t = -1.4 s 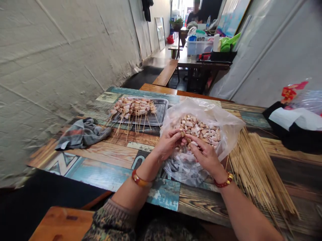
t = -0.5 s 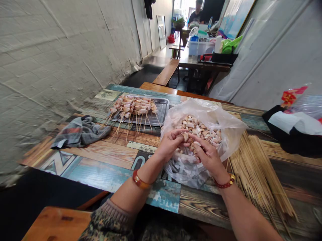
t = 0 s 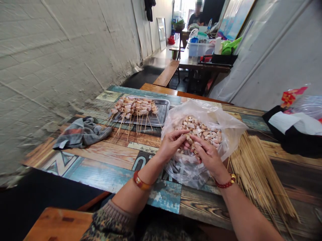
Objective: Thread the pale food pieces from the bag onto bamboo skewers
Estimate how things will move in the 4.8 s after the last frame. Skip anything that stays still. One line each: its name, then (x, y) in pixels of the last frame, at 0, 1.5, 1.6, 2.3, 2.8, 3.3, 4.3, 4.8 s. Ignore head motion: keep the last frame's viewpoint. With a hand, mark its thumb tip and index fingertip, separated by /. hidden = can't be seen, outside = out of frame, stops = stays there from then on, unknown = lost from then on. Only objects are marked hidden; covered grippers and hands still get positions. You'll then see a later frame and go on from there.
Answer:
bamboo skewer with pale food pieces: (199, 159) (197, 157) (197, 157) (199, 157) (201, 158) (204, 168) (214, 167) (212, 168)
pale food piece: (188, 137) (185, 136) (185, 136) (186, 135) (188, 136) (193, 142) hidden hidden
left hand: (189, 137)/(191, 132) (182, 138)/(184, 137) (182, 138)/(184, 138) (182, 139)/(184, 138) (184, 140)/(186, 141) (189, 147)/(190, 148) (192, 146)/(198, 144) (192, 145)/(193, 144)
right hand: (195, 145)/(189, 137) (193, 148)/(186, 137) (193, 148)/(186, 137) (194, 148)/(191, 131) (195, 149)/(190, 134) (195, 148)/(192, 139) (209, 137)/(205, 132) (205, 137)/(203, 134)

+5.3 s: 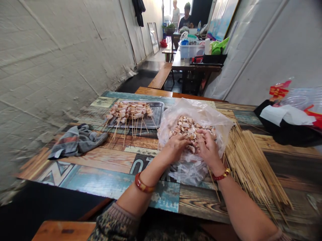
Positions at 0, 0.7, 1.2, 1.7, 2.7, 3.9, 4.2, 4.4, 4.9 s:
bamboo skewer with pale food pieces: (207, 165) (192, 156) (192, 157) stops
left hand: (187, 145)/(191, 145) (179, 130)/(182, 133) (185, 137)/(185, 142) (182, 134)/(181, 132) (185, 134)/(182, 134) (183, 137)/(180, 138) stops
right hand: (199, 136)/(197, 133) (187, 146)/(182, 136) (188, 145)/(181, 137) (190, 144)/(186, 132) stops

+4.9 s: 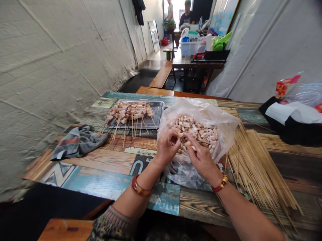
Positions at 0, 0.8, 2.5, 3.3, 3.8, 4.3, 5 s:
bamboo skewer with pale food pieces: (194, 159) (196, 162) (191, 164) (188, 157) (178, 152) (181, 154) (180, 155)
left hand: (182, 139)/(180, 139) (180, 140)/(182, 142) (181, 135)/(182, 136) (184, 140)/(189, 140) (175, 135)/(179, 137) (179, 138)/(184, 142) (176, 137)/(180, 140)
right hand: (189, 147)/(184, 133) (188, 148)/(184, 134) (196, 142)/(187, 132) (185, 148)/(184, 156) (180, 151)/(175, 155) (181, 151)/(178, 158) (179, 152)/(177, 160)

